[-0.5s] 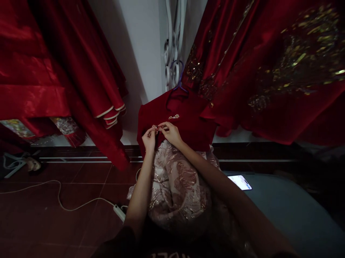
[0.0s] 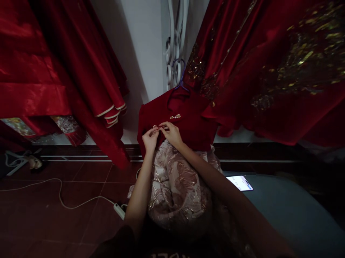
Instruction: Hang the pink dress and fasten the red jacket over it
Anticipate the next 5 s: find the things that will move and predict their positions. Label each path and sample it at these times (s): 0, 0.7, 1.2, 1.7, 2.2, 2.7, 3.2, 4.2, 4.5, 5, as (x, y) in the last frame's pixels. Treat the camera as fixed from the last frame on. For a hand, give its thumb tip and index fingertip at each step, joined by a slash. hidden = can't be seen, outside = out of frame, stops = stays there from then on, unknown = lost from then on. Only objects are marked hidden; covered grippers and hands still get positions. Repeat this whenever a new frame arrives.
left hand: (159, 131)/(158, 128) (155, 145)/(157, 141) (157, 143)/(154, 141) (167, 148)/(164, 143) (165, 147)/(163, 144) (166, 147)/(165, 144) (170, 151)/(170, 149) (169, 149)/(168, 148) (169, 149)/(168, 148) (159, 131)/(159, 133)
right hand: (162, 129)/(160, 127) (176, 137)/(174, 139) (175, 147)/(175, 143) (182, 142)/(183, 139) (168, 146)/(165, 142) (169, 145)/(166, 142) (171, 148)/(170, 144) stops

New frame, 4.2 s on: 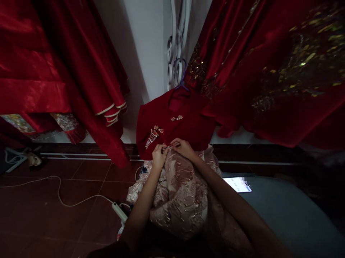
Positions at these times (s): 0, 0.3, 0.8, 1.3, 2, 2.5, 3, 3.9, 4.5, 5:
red jacket: (176, 121) (176, 121) (177, 120) (177, 120) (177, 120) (177, 122) (178, 121) (178, 106) (172, 111) (149, 139)
pink brocade dress: (180, 190) (180, 190) (180, 190) (180, 190) (180, 190) (180, 190) (180, 190) (180, 190) (180, 190) (182, 175)
left hand: (168, 149)/(167, 148) (168, 148)/(167, 148) (158, 130)/(159, 132) (159, 129)/(160, 129) (171, 123)/(172, 124) (180, 121)/(177, 120) (181, 121)/(180, 119) (147, 112)/(141, 98) unknown
right hand: (172, 148)/(171, 145) (171, 147)/(171, 146) (171, 147)/(171, 145) (176, 149)/(174, 148) (179, 152)/(177, 151) (188, 156)/(185, 155) (200, 155)/(197, 154) (186, 105)/(198, 102) (208, 102)/(211, 108) (212, 101)/(212, 108)

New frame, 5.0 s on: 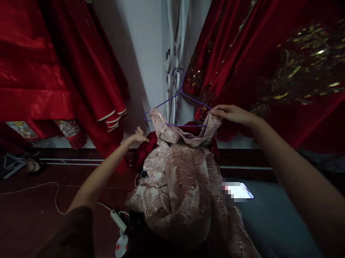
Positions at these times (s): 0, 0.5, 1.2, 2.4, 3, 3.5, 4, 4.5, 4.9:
left hand: (150, 137)/(142, 123) (157, 112)/(157, 110) (146, 132)/(145, 132) (176, 140)/(173, 138) (181, 140)/(177, 138) (172, 126)/(172, 126) (139, 131)/(140, 130) (138, 129)/(139, 128) (146, 113)/(146, 113)
right hand: (210, 108)/(210, 114) (214, 111)/(211, 109) (217, 131)/(215, 131) (229, 121)/(226, 124) (204, 106)/(201, 107) (208, 104)/(206, 106) (209, 100)/(210, 103) (210, 100)/(211, 103) (204, 104)/(204, 108)

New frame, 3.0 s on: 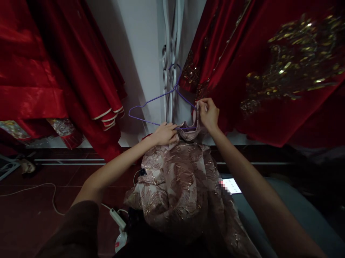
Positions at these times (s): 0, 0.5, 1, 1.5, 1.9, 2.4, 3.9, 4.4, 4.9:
red jacket: (139, 159) (139, 159) (139, 159) (139, 159) (139, 159) (143, 146) (147, 124) (144, 121) (153, 118)
left hand: (178, 137)/(174, 136) (169, 124)/(169, 124) (136, 129)/(137, 128) (135, 127)/(136, 126) (143, 111)/(143, 111) (147, 142)/(147, 135) (151, 102)/(151, 106) (153, 99)/(155, 102) unknown
right hand: (200, 103)/(198, 104) (204, 101)/(202, 103) (206, 97)/(206, 100) (206, 97)/(207, 100) (200, 101)/(201, 105) (200, 101)/(200, 106) (189, 116)/(185, 118) (175, 116)/(169, 118) (176, 118)/(177, 115)

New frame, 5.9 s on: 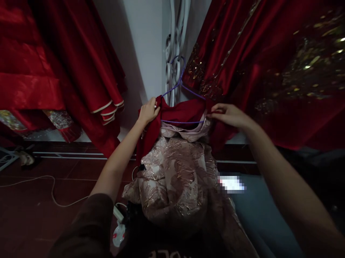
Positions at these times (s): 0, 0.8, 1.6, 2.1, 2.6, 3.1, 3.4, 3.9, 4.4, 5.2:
purple hanger: (180, 90) (181, 82) stops
left hand: (159, 108)/(158, 104) (170, 125)/(171, 122) (169, 129)/(170, 127) (174, 127)/(175, 126) (178, 124)/(177, 123) (168, 121)/(175, 122) (169, 119)/(178, 123) (158, 132)/(155, 130) (158, 130)/(157, 127) (157, 129)/(159, 127)
right hand: (209, 115)/(213, 112) (173, 127)/(175, 124) (174, 126)/(171, 123) (178, 125)/(176, 118) (179, 127)/(180, 115) (186, 137)/(185, 128) (190, 128)/(188, 123) (166, 134)/(168, 128) (160, 129)/(160, 126) (162, 128)/(159, 127)

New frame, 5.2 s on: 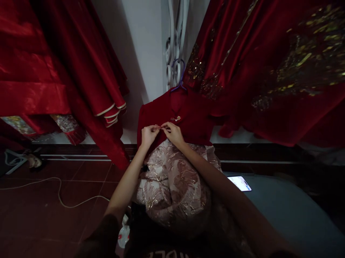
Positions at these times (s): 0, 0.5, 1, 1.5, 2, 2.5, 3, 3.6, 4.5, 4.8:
left hand: (159, 130)/(160, 128) (157, 130)/(159, 129) (153, 142)/(155, 136) (158, 152)/(159, 146) (167, 144)/(166, 141) (169, 148)/(167, 146) (170, 150)/(171, 146) (170, 149)/(168, 145) (171, 150)/(170, 148) (164, 146)/(164, 145)
right hand: (164, 130)/(161, 128) (163, 129)/(162, 129) (181, 137)/(179, 138) (178, 144)/(179, 141) (182, 139)/(185, 138) (169, 145)/(171, 144) (174, 143)/(173, 142) (173, 146)/(173, 145) (173, 148)/(173, 145) (176, 150)/(176, 143)

